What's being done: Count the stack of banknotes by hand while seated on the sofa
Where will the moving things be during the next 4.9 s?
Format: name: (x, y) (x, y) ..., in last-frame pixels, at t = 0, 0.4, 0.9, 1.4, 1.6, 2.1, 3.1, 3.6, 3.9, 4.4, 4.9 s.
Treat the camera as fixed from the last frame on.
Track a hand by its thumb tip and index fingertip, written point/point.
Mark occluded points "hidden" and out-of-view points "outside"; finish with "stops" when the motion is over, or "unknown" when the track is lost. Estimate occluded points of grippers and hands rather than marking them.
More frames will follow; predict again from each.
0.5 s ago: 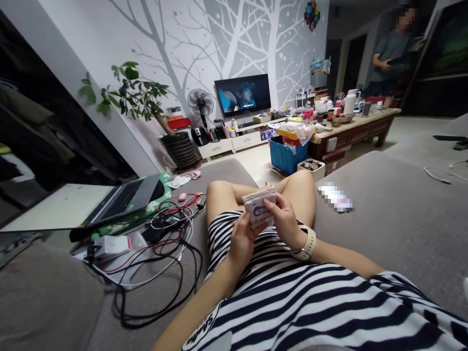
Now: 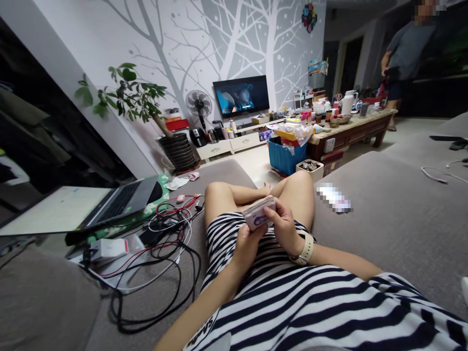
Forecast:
stack of banknotes: (259, 213) (262, 212) (262, 215) (260, 217) (258, 219) (250, 215) stops
left hand: (267, 225)/(268, 219) (267, 227)/(272, 227) (262, 225)/(267, 222) (258, 221)/(265, 220) (257, 221)/(261, 220) (247, 218)/(251, 214) (248, 217)/(252, 214) (246, 217)/(252, 214) (246, 217)/(251, 214) (250, 220)/(252, 216) (245, 217)/(250, 213)
right hand: (265, 209)/(262, 210) (263, 206)/(261, 207) (264, 207)/(261, 210) (267, 198)/(262, 211) (264, 199)/(257, 210) (260, 205)/(264, 208) (256, 210)/(263, 213) stops

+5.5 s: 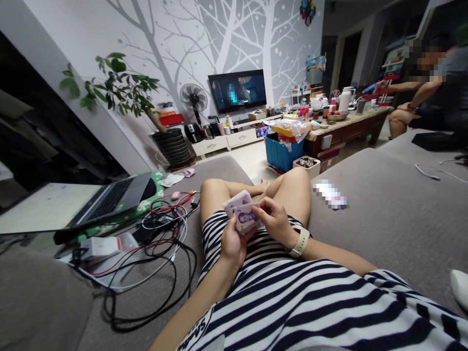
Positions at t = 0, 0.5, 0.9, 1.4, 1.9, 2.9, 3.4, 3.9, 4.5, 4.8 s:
stack of banknotes: (242, 212) (243, 211) (242, 211) (242, 212) (243, 212) (240, 205) (241, 201) (248, 200) stops
left hand: (236, 215)/(243, 210) (237, 215)/(244, 209) (237, 216)/(244, 210) (237, 215)/(244, 210) (239, 215)/(245, 209) (240, 213)/(246, 205) (240, 209)/(246, 202) (245, 205)/(250, 196) (249, 210)/(252, 198) unknown
right hand: (254, 208)/(257, 214) (255, 207)/(251, 212) (254, 208)/(251, 208) (254, 209)/(253, 213) (255, 207)/(254, 212) (249, 216)/(246, 205) (245, 224)/(244, 207) (259, 205)/(258, 202) (255, 209)/(257, 207) (251, 212)/(253, 211)

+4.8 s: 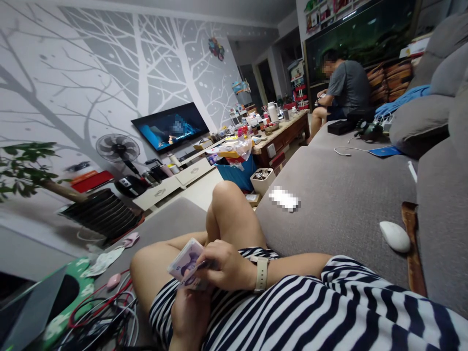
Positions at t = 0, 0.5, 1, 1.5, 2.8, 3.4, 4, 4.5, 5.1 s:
stack of banknotes: (188, 263) (190, 266) (185, 276) (192, 266) (208, 260) (204, 261) (206, 261) stops
right hand: (193, 275)/(197, 271) (197, 271)/(198, 271) (196, 276)/(194, 277) (204, 260)/(207, 263) (213, 246)/(220, 248) (210, 252)/(213, 253) (214, 249)/(217, 254) (215, 247)/(221, 256) (213, 246)/(222, 248)

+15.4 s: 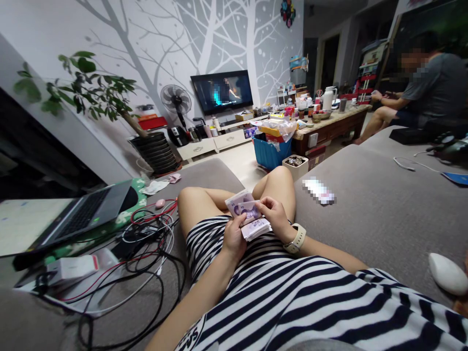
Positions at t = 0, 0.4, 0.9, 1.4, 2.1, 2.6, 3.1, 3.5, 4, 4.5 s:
left hand: (247, 213)/(250, 209) (242, 210)/(248, 207) (237, 209)/(246, 205) (238, 208)/(247, 205) (245, 211)/(248, 208) (242, 209)/(249, 206) stops

